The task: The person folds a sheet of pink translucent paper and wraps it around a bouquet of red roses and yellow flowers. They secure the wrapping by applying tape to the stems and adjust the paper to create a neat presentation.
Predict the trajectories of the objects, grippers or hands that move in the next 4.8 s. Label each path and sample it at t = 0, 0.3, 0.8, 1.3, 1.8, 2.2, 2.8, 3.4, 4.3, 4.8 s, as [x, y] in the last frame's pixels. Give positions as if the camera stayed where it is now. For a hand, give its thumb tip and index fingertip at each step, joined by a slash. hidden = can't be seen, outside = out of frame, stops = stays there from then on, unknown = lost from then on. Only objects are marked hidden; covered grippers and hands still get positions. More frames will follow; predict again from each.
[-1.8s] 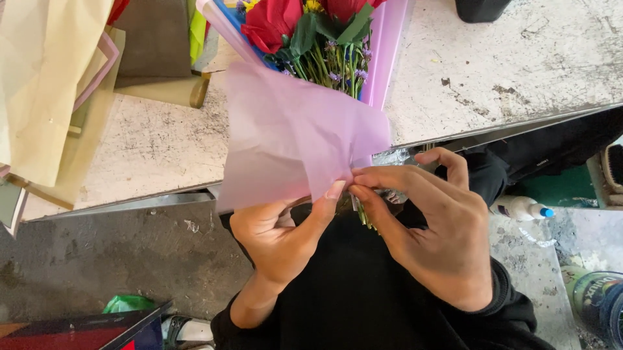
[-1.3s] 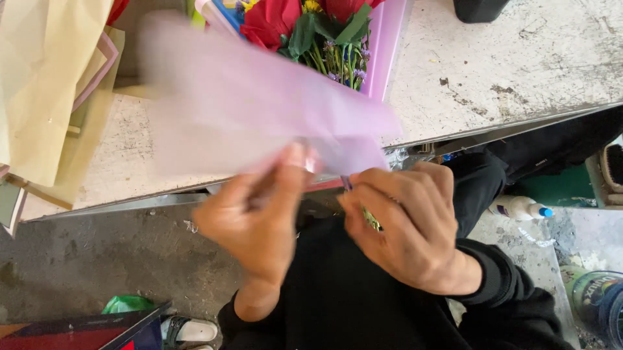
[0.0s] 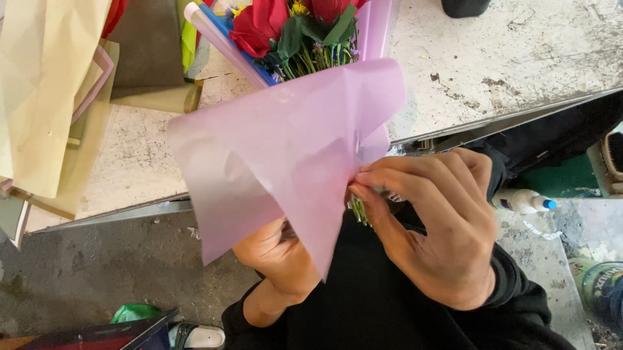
translucent pink wrapping sheet: [287, 156] [281, 135] [292, 122] [259, 127] [410, 90] [293, 128] [318, 115] [333, 122] [312, 114] [319, 117]
left hand: [340, 191]/[318, 193] [325, 177]/[322, 178] [337, 168]/[330, 160] [309, 172]/[307, 155] [361, 276]/[362, 225] [253, 221]/[249, 126] [336, 194]/[335, 165] [323, 201]/[343, 162] [326, 182]/[330, 168] [333, 174]/[330, 110]
right hand: [359, 179]/[365, 180] [357, 176]/[367, 169] [357, 185]/[370, 181] [428, 216]/[395, 218] [426, 115]/[419, 126] [344, 156]/[344, 158] [384, 177]/[405, 146] [363, 162]/[372, 168] [355, 178]/[364, 171] [373, 165]/[369, 166]

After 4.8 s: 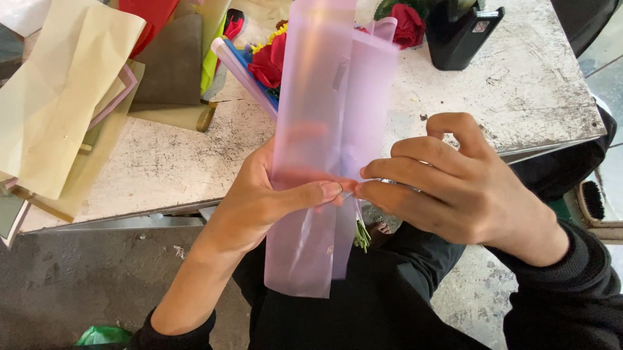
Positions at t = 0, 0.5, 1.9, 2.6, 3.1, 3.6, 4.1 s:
translucent pink wrapping sheet: [326, 141] [332, 145] [329, 138] [331, 132] [336, 129] [203, 113] [218, 123]
left hand: [335, 189]/[334, 137] [345, 199]/[332, 134] [328, 203]/[312, 114] [329, 199]/[303, 101] [325, 196]/[308, 107] [230, 158]/[193, 102] [259, 179]/[249, 150]
right hand: [369, 185]/[366, 185] [359, 200]/[360, 191] [375, 209]/[371, 203] [352, 201]/[356, 198] [361, 202]/[358, 204] [396, 222]/[393, 208] [385, 205]/[391, 199]

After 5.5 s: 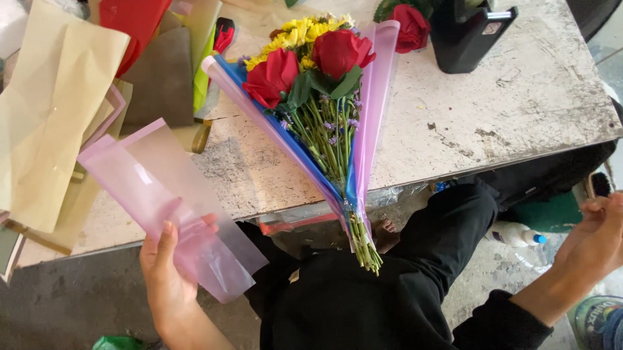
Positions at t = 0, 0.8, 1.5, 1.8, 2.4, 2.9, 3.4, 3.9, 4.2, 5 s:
translucent pink wrapping sheet: [173, 206] [163, 213] [177, 207] [202, 180] [157, 196] [178, 189] [194, 173] [200, 171] [211, 171] [224, 207]
left hand: [169, 225]/[180, 200] [162, 229]/[173, 214] [186, 221]/[191, 202] [256, 210]/[252, 193] [249, 214]/[239, 204] [199, 202]/[158, 185] [206, 193]/[165, 178] [205, 193]/[170, 177] [234, 212]/[186, 179] [249, 213]/[218, 194]
right hand: [618, 198]/[615, 198] [613, 207]/[607, 211] [611, 216]/[604, 213] [386, 265]/[394, 243] [321, 237]/[327, 227] [328, 239]/[332, 219] [338, 228]/[335, 219] [368, 212]/[363, 202] [381, 188]/[377, 183] [376, 222]/[383, 206]

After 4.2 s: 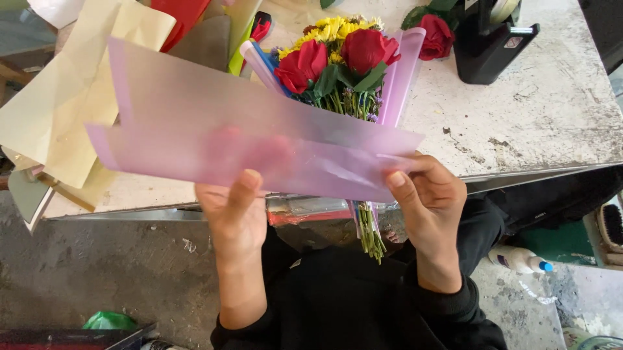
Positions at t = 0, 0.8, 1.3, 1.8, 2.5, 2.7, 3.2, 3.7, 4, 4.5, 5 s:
translucent pink wrapping sheet: [243, 136] [244, 181] [286, 183] [296, 172] [309, 155] [312, 161] [336, 195] [299, 159] [293, 156] [293, 158] [290, 152]
bouquet of red roses and yellow flowers: [343, 94] [343, 94] [333, 100] [336, 99] [348, 90] [347, 93] [344, 105] [339, 111] [337, 111] [344, 103] [349, 102]
left hand: [262, 170]/[224, 135] [267, 189]/[239, 170] [283, 182]/[253, 167] [293, 174]/[252, 159] [326, 166]/[285, 163] [335, 176]/[290, 166] [332, 197]/[297, 172] [321, 175]/[292, 159] [323, 180]/[301, 165] [323, 178]/[308, 170] [326, 174]/[310, 160]
right hand: [394, 175]/[391, 172] [385, 215]/[393, 202] [349, 194]/[355, 193] [365, 195]/[394, 218] [379, 180]/[433, 202] [377, 191]/[428, 213] [377, 199]/[431, 217] [370, 202]/[417, 224] [365, 205]/[393, 226] [369, 198]/[400, 222] [372, 199]/[406, 223]

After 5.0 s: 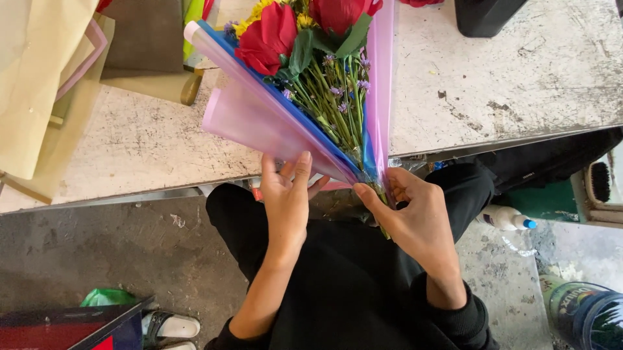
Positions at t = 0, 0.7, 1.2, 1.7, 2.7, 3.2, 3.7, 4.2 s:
translucent pink wrapping sheet: [265, 131] [273, 126] [272, 138] [273, 130] stops
left hand: [306, 156]/[289, 139] [330, 167]/[306, 141] [332, 179]/[308, 155] [327, 174]/[310, 155] [328, 185]/[324, 165] [343, 187]/[339, 176] [336, 189]/[338, 179] [342, 186]/[345, 181]
right hand: [358, 184]/[396, 209] [365, 187]/[376, 190] [362, 184]/[374, 192] [358, 184]/[374, 196] [356, 193]/[369, 191] stops

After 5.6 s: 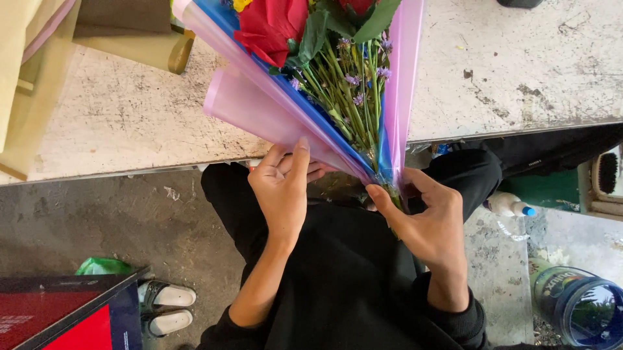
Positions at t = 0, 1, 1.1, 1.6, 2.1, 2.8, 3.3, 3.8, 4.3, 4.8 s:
left hand: [307, 144]/[307, 135] [314, 151]/[311, 138] [317, 150]/[312, 137] [318, 151]/[317, 141] [285, 127]/[292, 126] [320, 159]/[325, 150] [339, 173]/[340, 160] [347, 172]/[349, 166] [350, 170]/[352, 165] [355, 168]/[356, 166]

